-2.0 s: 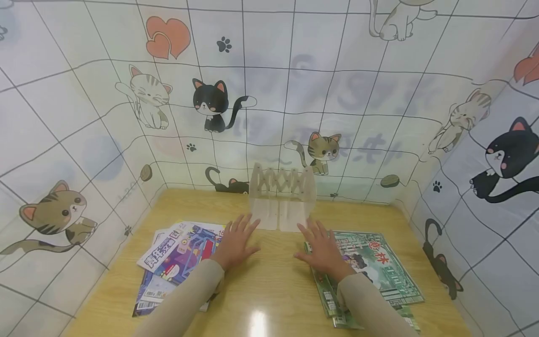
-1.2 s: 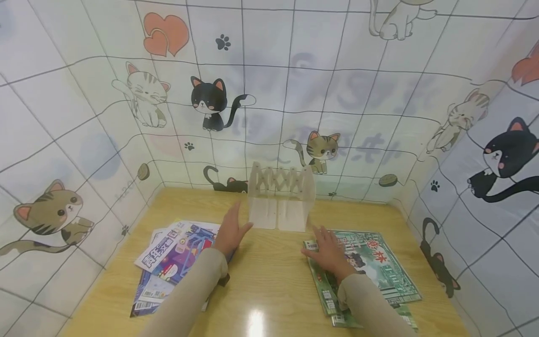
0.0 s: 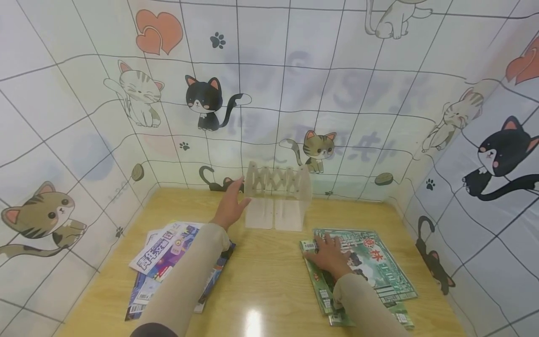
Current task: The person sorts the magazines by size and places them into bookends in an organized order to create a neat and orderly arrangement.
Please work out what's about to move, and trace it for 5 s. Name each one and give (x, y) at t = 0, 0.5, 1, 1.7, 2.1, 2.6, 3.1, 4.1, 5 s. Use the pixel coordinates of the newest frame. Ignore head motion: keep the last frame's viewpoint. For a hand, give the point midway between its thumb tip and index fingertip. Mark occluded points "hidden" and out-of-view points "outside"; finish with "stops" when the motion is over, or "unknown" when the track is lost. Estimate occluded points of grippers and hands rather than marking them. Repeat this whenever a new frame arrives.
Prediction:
green illustrated magazines: (365, 265) (366, 265) (362, 265) (358, 262) (355, 260) (352, 259) (352, 259) (351, 260) (356, 257)
right hand: (314, 244) (313, 245) (312, 249) (309, 257) (308, 261) (309, 265) (309, 258) (321, 243) (327, 249)

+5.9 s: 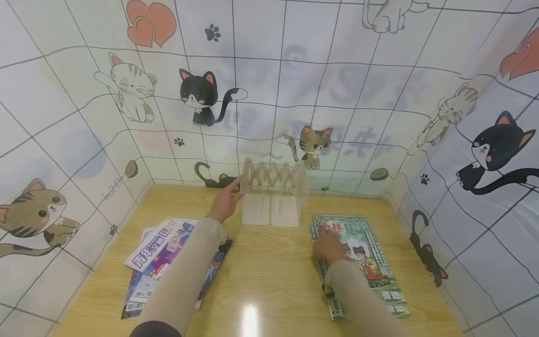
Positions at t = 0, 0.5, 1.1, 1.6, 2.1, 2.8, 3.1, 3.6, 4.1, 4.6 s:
green illustrated magazines: (354, 253) (353, 254) (351, 254) (348, 253) (343, 255) (333, 255) (321, 255) (308, 251) stops

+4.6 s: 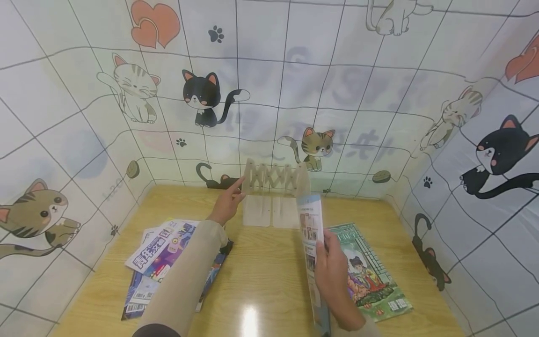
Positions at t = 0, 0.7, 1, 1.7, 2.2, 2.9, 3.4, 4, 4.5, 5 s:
green illustrated magazines: (312, 255) (303, 241) (301, 238) (298, 222) (300, 213) (299, 202) (301, 200) (298, 197) (297, 199) (301, 204)
right hand: (322, 235) (315, 225) (316, 225) (316, 219) (318, 209) (315, 202) (319, 199) (315, 203) (313, 210) (314, 214)

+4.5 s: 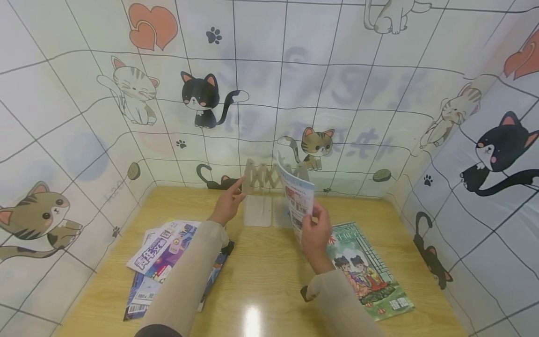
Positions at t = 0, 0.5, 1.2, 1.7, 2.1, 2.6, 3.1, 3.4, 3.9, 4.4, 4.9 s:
green illustrated magazines: (297, 198) (301, 204) (296, 195) (292, 190) (285, 186) (282, 184) (283, 184) (283, 183) (286, 184) (287, 187) (287, 190)
right hand: (313, 210) (314, 214) (308, 208) (303, 205) (296, 207) (289, 207) (289, 209) (291, 211) (295, 217) (300, 225) (304, 233)

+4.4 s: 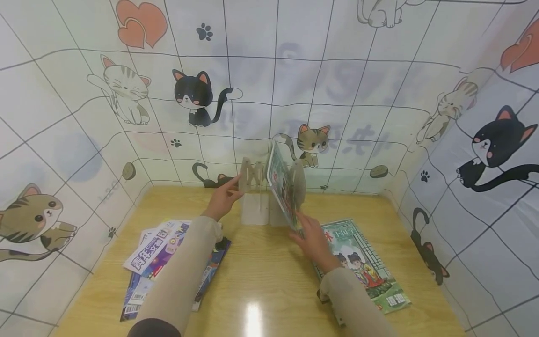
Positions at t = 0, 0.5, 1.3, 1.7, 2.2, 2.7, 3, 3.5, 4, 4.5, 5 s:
green illustrated magazine: (356, 265) (356, 265) (356, 265) (353, 267) (353, 266) (354, 257) (356, 254) (358, 254) (358, 254) (349, 254) (342, 255)
right hand: (295, 223) (300, 232) (309, 247) (311, 251) (313, 251) (319, 252) (322, 248) (317, 239) (319, 236) (313, 235) (309, 233)

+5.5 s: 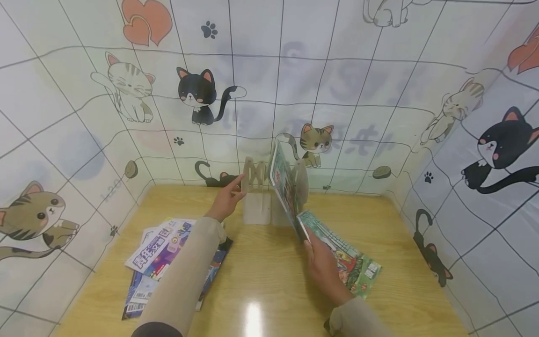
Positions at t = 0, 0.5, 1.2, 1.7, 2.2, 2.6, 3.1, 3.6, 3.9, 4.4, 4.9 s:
green illustrated magazine: (338, 255) (332, 256) (319, 255) (304, 247) (297, 235) (296, 230) (296, 224) (295, 215) (295, 208) (295, 205) (296, 196)
right hand: (309, 234) (310, 235) (304, 233) (302, 221) (300, 212) (301, 210) (301, 207) (301, 198) (303, 194) (304, 189) (307, 182)

